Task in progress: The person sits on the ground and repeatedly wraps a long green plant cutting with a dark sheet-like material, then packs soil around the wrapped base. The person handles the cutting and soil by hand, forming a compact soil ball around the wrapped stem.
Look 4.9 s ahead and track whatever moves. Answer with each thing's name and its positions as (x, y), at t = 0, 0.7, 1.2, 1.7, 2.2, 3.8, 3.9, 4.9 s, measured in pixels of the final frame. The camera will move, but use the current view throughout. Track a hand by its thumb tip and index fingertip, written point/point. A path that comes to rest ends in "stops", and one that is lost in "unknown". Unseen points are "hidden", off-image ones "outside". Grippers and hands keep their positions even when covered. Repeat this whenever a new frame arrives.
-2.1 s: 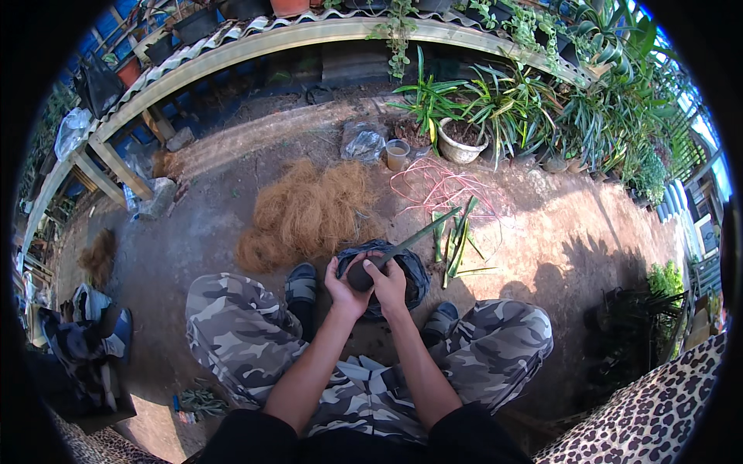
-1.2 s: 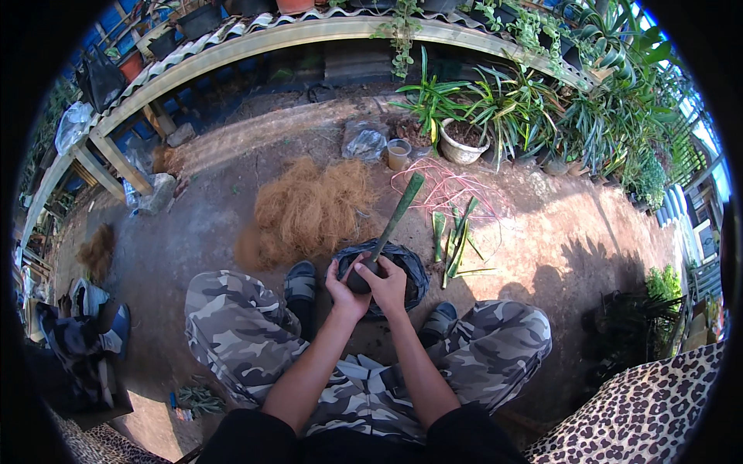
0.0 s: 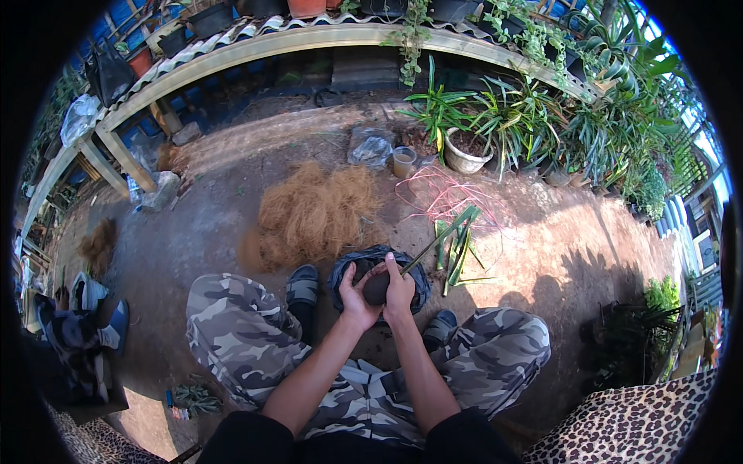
green plant cutting with soil ball: (380, 284) (378, 285) (382, 281) (380, 281) (376, 282) (381, 263) (381, 264) (386, 258)
left hand: (350, 265)/(378, 265) (351, 267)/(379, 265) (356, 268)/(386, 268) (360, 269)/(382, 267) (356, 272)/(377, 267) (364, 266)/(375, 258) (363, 264)/(374, 256) (377, 269)/(378, 249)
right hand: (383, 260)/(377, 268) (378, 262)/(376, 269) (368, 272)/(372, 276) (365, 277)/(372, 273) (368, 272)/(373, 267) (384, 268)/(391, 251) (378, 276)/(389, 251) (386, 265)/(391, 245)

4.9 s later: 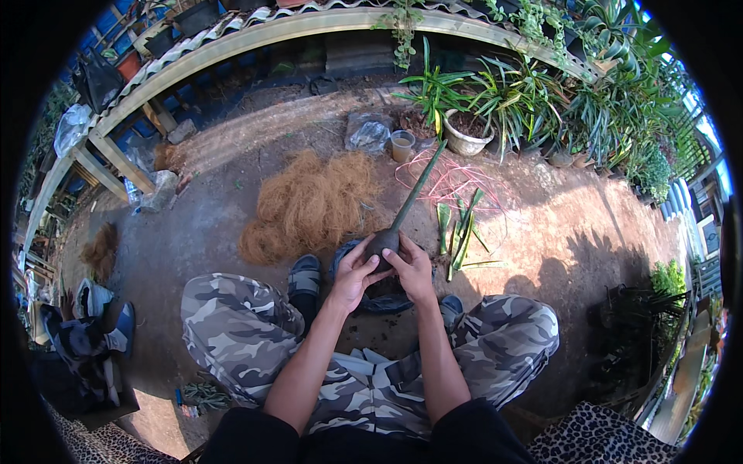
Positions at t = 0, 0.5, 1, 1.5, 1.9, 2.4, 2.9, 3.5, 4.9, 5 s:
green plant cutting with soil ball: (385, 244) (386, 242) (394, 246) (407, 252) (409, 255) (408, 256) (405, 255) (390, 245) (407, 254) (410, 255)
left hand: (377, 255)/(377, 235) (383, 258)/(374, 237) (381, 259)/(377, 240) (395, 270)/(392, 250) (395, 270)/(393, 254) (394, 268)/(393, 254) (391, 268)/(395, 255) (378, 258)/(376, 243) (392, 268)/(388, 253) (394, 271)/(390, 254)
right hand: (386, 252)/(391, 230) (391, 247)/(391, 232) (403, 241)/(392, 232) (424, 237)/(403, 232) unknown

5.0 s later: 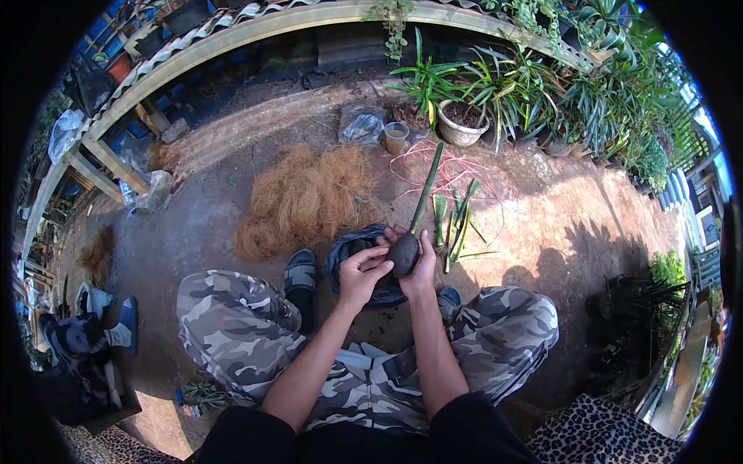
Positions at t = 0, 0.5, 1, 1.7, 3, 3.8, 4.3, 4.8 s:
green plant cutting with soil ball: (405, 247) (398, 247) (399, 251) (375, 250) (373, 264) (371, 270) (361, 255) (348, 255)
left hand: (390, 264)/(385, 247) (398, 271)/(387, 243) (392, 265)/(383, 248) (342, 243)/(364, 239) (359, 253)/(374, 249) (357, 255)/(372, 249) (346, 249)/(365, 252) (337, 249)/(355, 248)
right hand: (426, 230)/(395, 228) (420, 228)/(395, 228) (414, 231)/(395, 230) (399, 234)/(381, 233) (378, 236)/(363, 243) (370, 244)/(365, 252) (379, 236)/(380, 239) (406, 283)/(421, 269)

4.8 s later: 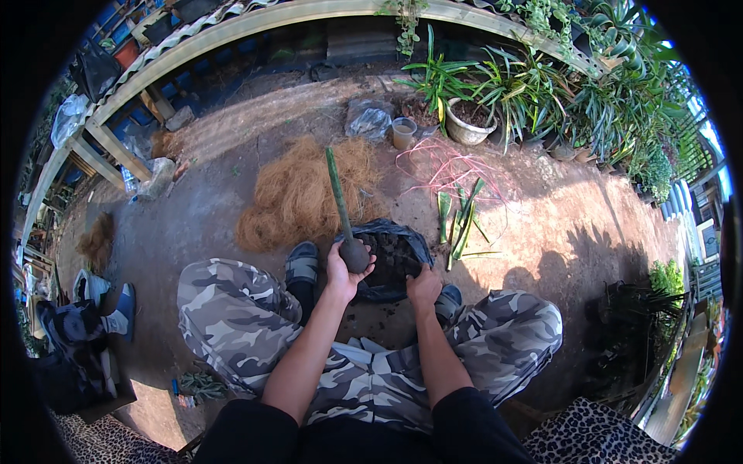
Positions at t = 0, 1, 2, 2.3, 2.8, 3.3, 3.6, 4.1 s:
handful of dark soil: hidden hidden (416, 265) (419, 256) (398, 254) (397, 253) (393, 257) (395, 246)
right hand: (409, 279)/(424, 266) (400, 276)/(420, 261) (409, 274)/(418, 261) (412, 259)/(420, 250) (398, 244)/(396, 242) (391, 248)/(391, 247) (393, 246)/(389, 248) (404, 242)/(393, 240)

